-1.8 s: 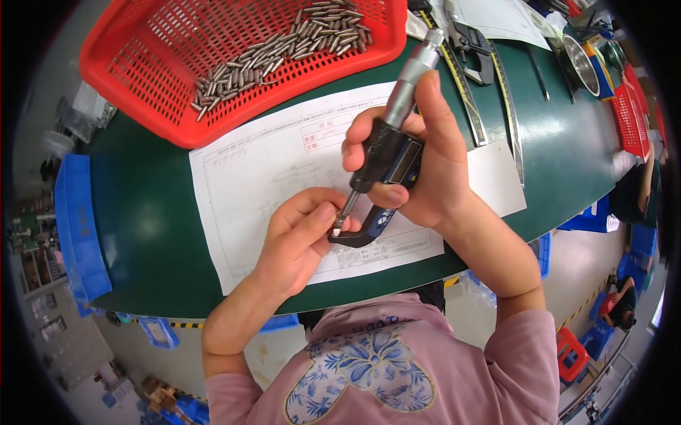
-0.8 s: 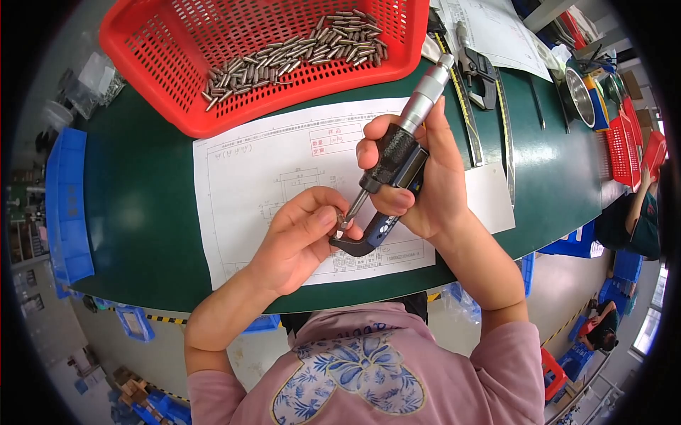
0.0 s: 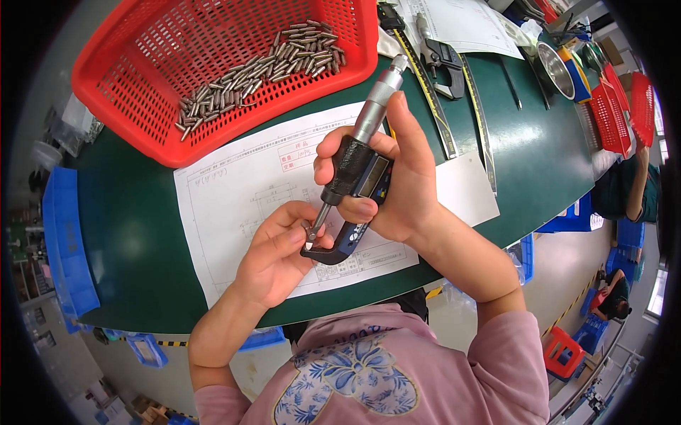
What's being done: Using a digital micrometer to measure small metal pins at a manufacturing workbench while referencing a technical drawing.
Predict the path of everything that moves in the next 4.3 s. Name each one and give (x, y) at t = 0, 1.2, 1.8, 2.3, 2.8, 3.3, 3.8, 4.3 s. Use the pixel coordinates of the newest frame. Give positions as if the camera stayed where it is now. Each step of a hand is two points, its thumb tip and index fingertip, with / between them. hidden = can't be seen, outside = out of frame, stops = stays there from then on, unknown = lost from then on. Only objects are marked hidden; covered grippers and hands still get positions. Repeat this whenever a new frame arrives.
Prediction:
digital micrometer: (356, 170) (355, 172) (376, 168) (424, 112) (400, 130) (371, 170) (371, 171) (364, 173)
small metal pin: (309, 233) (307, 233) (286, 200) hidden hidden hidden hidden hidden
small metal pin: hidden hidden hidden hidden hidden (299, 211) (323, 232) (320, 236)
left hand: (295, 232)/(313, 212) (291, 229)/(312, 213) (269, 194)/(278, 182) (254, 81)/(255, 73) (221, 87)/(218, 84) (282, 204)/(293, 192) (305, 222)/(318, 213) (303, 227)/(319, 214)
right hand: (406, 93)/(330, 151) (405, 95)/(323, 151) (420, 94)/(343, 140) (481, 70)/(409, 67) (458, 73)/(374, 89) (415, 95)/(340, 137) (417, 96)/(340, 144) (413, 92)/(337, 152)

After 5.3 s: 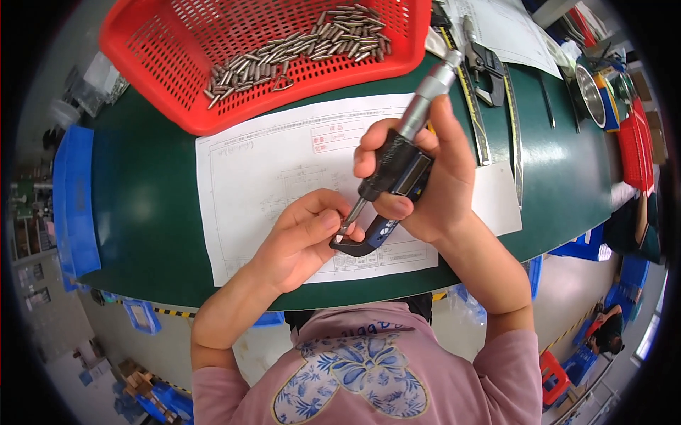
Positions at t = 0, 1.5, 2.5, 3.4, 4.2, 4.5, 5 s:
digital micrometer: (398, 168) (401, 154) (407, 160) (393, 162) (395, 167) (390, 164) (401, 161)
left hand: (326, 213)/(346, 208) (283, 47)/(279, 48) (331, 218)/(339, 207) (323, 216)/(330, 208) (322, 214)/(341, 208) (321, 214)/(339, 205) (253, 68)/(251, 59)
right hand: (446, 95)/(366, 140) (455, 94)/(370, 124) (446, 96)/(376, 130) (448, 91)/(364, 135) (443, 92)/(368, 146) (440, 89)/(360, 141) (449, 96)/(369, 132)

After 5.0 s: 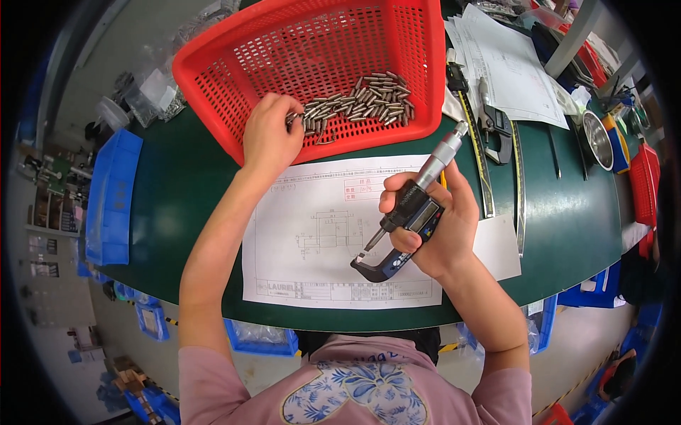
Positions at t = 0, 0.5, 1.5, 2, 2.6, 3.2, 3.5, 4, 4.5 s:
digital micrometer: (413, 209) (437, 190) (416, 208) (410, 210) (410, 210) (407, 210) (405, 210) (411, 209) (414, 205)
left hand: (300, 119)/(299, 111) (317, 103)/(316, 97) (355, 243)/(368, 238) (348, 247)/(363, 235) (349, 241)/(363, 242) (346, 242)/(364, 235) (345, 240)/(364, 234) (350, 236)/(362, 232) (319, 105)/(319, 98)
right hand: (455, 157)/(389, 185) (485, 146)/(416, 159) (468, 155)/(396, 182) (458, 154)/(390, 187) (453, 156)/(384, 184) (451, 154)/(389, 189) (452, 158)/(386, 186) (459, 157)/(392, 183) (458, 159)/(392, 179)

